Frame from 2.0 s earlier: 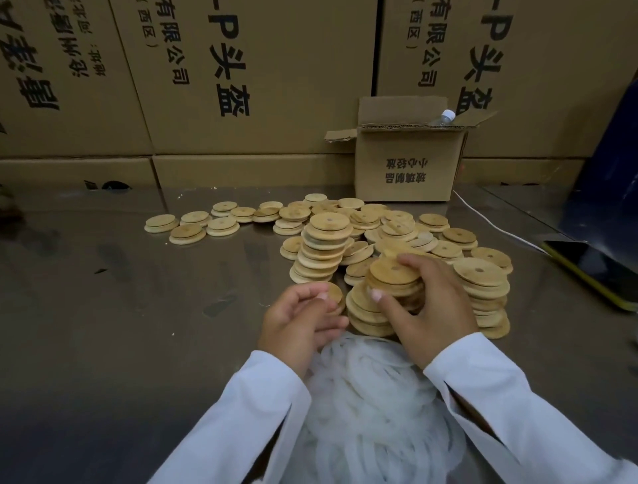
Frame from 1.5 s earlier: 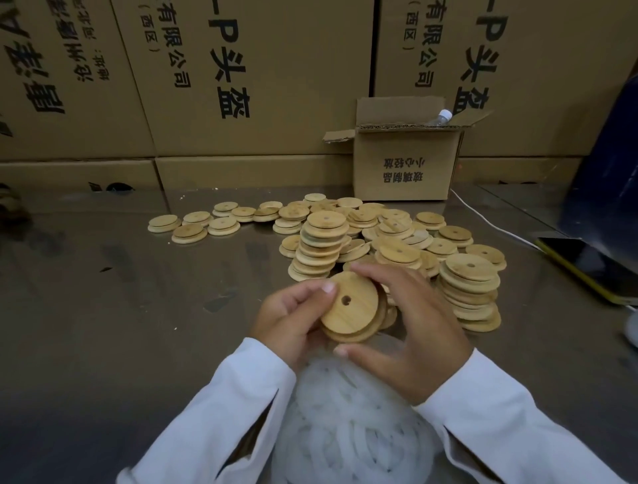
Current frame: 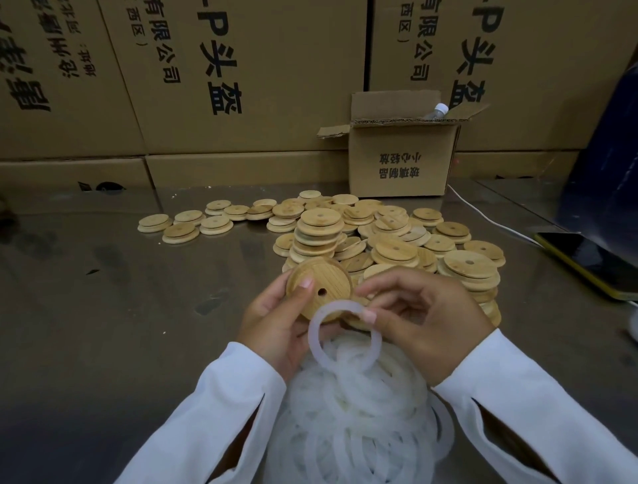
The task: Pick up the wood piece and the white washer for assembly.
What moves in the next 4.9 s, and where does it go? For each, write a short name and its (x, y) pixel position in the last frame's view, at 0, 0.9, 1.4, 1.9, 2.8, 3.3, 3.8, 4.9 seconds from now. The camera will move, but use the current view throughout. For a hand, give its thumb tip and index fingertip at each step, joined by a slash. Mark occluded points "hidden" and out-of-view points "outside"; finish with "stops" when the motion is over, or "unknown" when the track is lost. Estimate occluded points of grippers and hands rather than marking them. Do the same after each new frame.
round wooden lid with hole: (320, 289) (355, 307) (358, 308) (366, 315) (357, 311) (351, 302) (343, 294) (339, 298)
white silicone washer: (345, 336) (355, 305) (358, 306) (368, 308) (357, 306) (352, 300) (343, 291) (339, 298)
left hand: (314, 283)/(329, 268) (341, 300)/(363, 286) (337, 298)/(362, 282) (355, 307)/(369, 297) (345, 305)/(359, 292) (339, 298)/(352, 281) (337, 290)/(346, 278) (348, 292)/(338, 284)
right hand: (354, 310)/(351, 299) (368, 276)/(370, 270) (372, 276)/(376, 283) (380, 273)/(384, 282) (376, 273)/(375, 283) (375, 275)/(376, 285) (366, 279)/(371, 274) (369, 274)/(369, 284)

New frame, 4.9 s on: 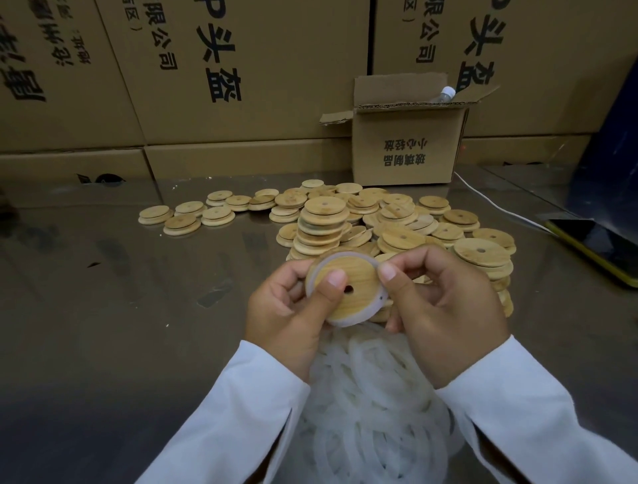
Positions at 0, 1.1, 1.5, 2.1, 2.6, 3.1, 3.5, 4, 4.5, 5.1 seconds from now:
round wooden lid with hole: (347, 288) (356, 302) (332, 284) (351, 316) (344, 305) (330, 294) (351, 314) (343, 311) (348, 312) (352, 313)
white silicone washer: (347, 288) (356, 300) (332, 284) (351, 316) (345, 305) (330, 292) (351, 314) (344, 310) (349, 312) (353, 313)
left hand: (357, 282)/(346, 273) (358, 287)/(352, 279) (326, 272)/(334, 262) (369, 284)/(362, 287) (348, 279)/(351, 276) (334, 271)/(335, 267) (352, 286)/(357, 273) (346, 281)/(351, 269) (350, 286)/(354, 271) (354, 288)/(355, 273)
right hand: (378, 263)/(379, 274) (378, 269)/(384, 278) (364, 278)/(365, 278) (364, 280)/(367, 290) (372, 274)/(374, 288) (356, 287)/(368, 303) (372, 283)/(382, 300) (370, 279)/(377, 298) (373, 280)/(378, 300) (372, 274)/(377, 294)

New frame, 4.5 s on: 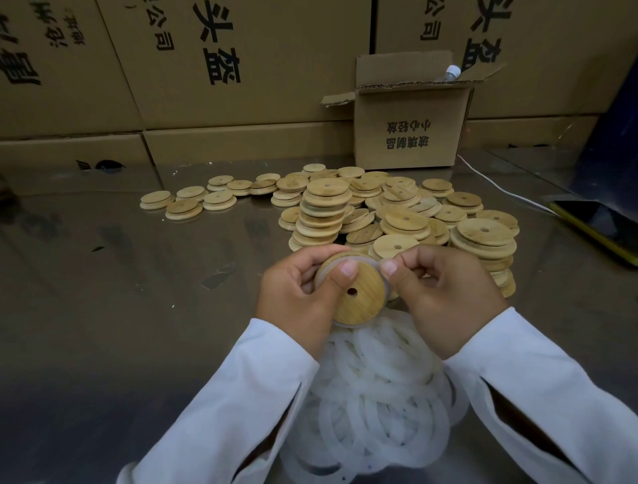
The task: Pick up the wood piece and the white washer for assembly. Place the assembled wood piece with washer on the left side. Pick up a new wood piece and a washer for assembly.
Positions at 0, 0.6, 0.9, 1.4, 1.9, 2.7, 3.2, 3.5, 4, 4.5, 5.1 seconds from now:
round wooden lid with hole: (352, 289) (356, 290) (331, 276) (199, 285) stops
white silicone washer: (353, 289) (357, 290) (331, 276) (199, 282) stops
round wooden lid with hole: (395, 247) (395, 247) (395, 247) (395, 247) (394, 248) (378, 244) (348, 235) (343, 240) (346, 269) (321, 267) (326, 265)
left hand: (354, 264)/(358, 249) (358, 265)/(359, 251) (326, 248)/(325, 238) (187, 272)/(172, 265) (216, 245)/(213, 227) (301, 262)/(310, 255) (308, 264)/(317, 255) (306, 265)/(317, 255) (327, 251)/(347, 254) (311, 251)/(330, 255) (318, 254)/(335, 250)
right hand: (377, 258)/(381, 277) (376, 252)/(380, 271) (389, 241)/(388, 252) (405, 259)/(401, 249) (393, 258)/(401, 242) (389, 257)/(410, 229) (360, 253)/(361, 216) (332, 253)/(334, 226) (332, 318)/(335, 236) (387, 300)/(402, 312) (399, 304)/(408, 311)

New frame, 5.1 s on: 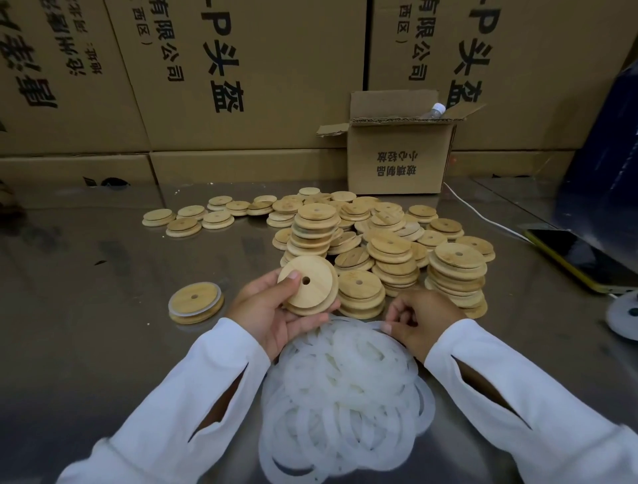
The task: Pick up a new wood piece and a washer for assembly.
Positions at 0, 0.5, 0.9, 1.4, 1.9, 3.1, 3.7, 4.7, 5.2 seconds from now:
round wooden lid with hole: (307, 283) (304, 281) (327, 295) (347, 306) (351, 303) (334, 300) (331, 289) (324, 284) (328, 280)
white silicone washer: hidden (379, 290) (340, 317) (345, 306) (350, 303) (333, 299) (331, 289) (325, 284) (328, 279)
left hand: (304, 273)/(320, 270) (298, 272)/(314, 266) (305, 266)/(337, 278) (338, 298)/(358, 289) (346, 302)/(355, 291) (337, 286)/(351, 288) (325, 275)/(343, 273) (313, 268)/(338, 263) (322, 266)/(341, 260)
right hand: (379, 322)/(386, 328) (377, 267)/(370, 260) (345, 287)/(341, 282) (354, 279)/(351, 270) (359, 274)/(362, 278) (356, 278)/(357, 285) (355, 274)/(358, 282) (351, 276)/(354, 282) (352, 284)/(359, 276)

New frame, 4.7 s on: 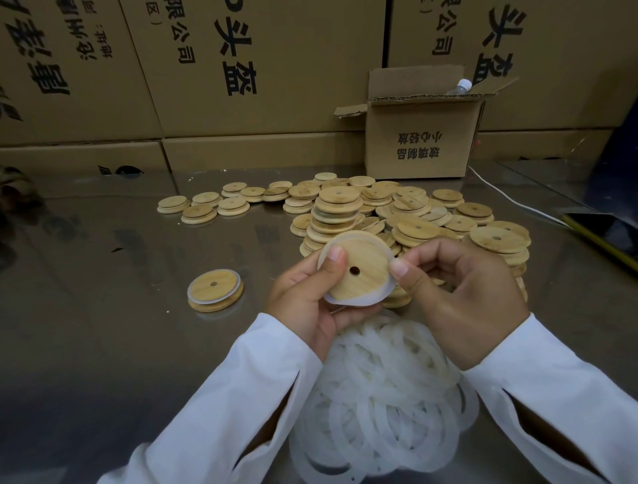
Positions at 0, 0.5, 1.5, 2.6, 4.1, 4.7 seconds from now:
round wooden lid with hole: (356, 269) (361, 265) (381, 291) (369, 278) (366, 294) (312, 266)
white silicone washer: (357, 269) (361, 264) (380, 292) (369, 278) (367, 295) (312, 267)
left hand: (345, 252)/(369, 247) (355, 249)/(372, 244) (384, 281)/(384, 270) (372, 276)/(365, 248) (373, 265)/(374, 257) (311, 243)/(312, 232)
right hand: (386, 261)/(391, 267) (388, 269)/(395, 261) (401, 254)/(404, 261) (396, 263)/(397, 272) (392, 267)/(393, 258) (400, 273)/(395, 268)

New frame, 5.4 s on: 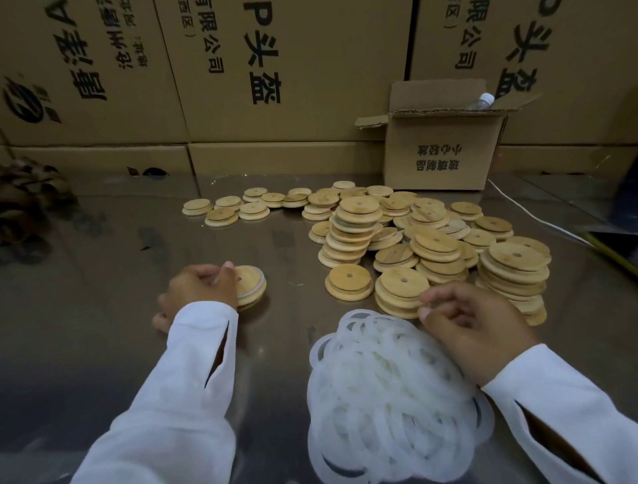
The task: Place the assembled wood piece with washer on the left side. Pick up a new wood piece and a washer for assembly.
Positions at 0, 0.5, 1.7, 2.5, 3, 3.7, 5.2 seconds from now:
round wooden lid with hole: (403, 284) (402, 282) (353, 275) (360, 287) (404, 309) (412, 317) (388, 308)
white silicone washer: hidden hidden hidden (406, 317) (414, 312) (410, 318) (388, 309)
left hand: (222, 258)/(222, 271) (372, 277)/(383, 279) (346, 266)/(358, 267) (354, 268)/(373, 264) (406, 312)/(414, 283) (415, 321)/(420, 292) (404, 305)/(397, 293)
right hand: (414, 307)/(412, 299) (394, 290)/(401, 254) (423, 334)/(418, 333) (417, 294)/(421, 292) (420, 285)/(424, 284) (416, 283)/(423, 286) (412, 290)/(413, 298)

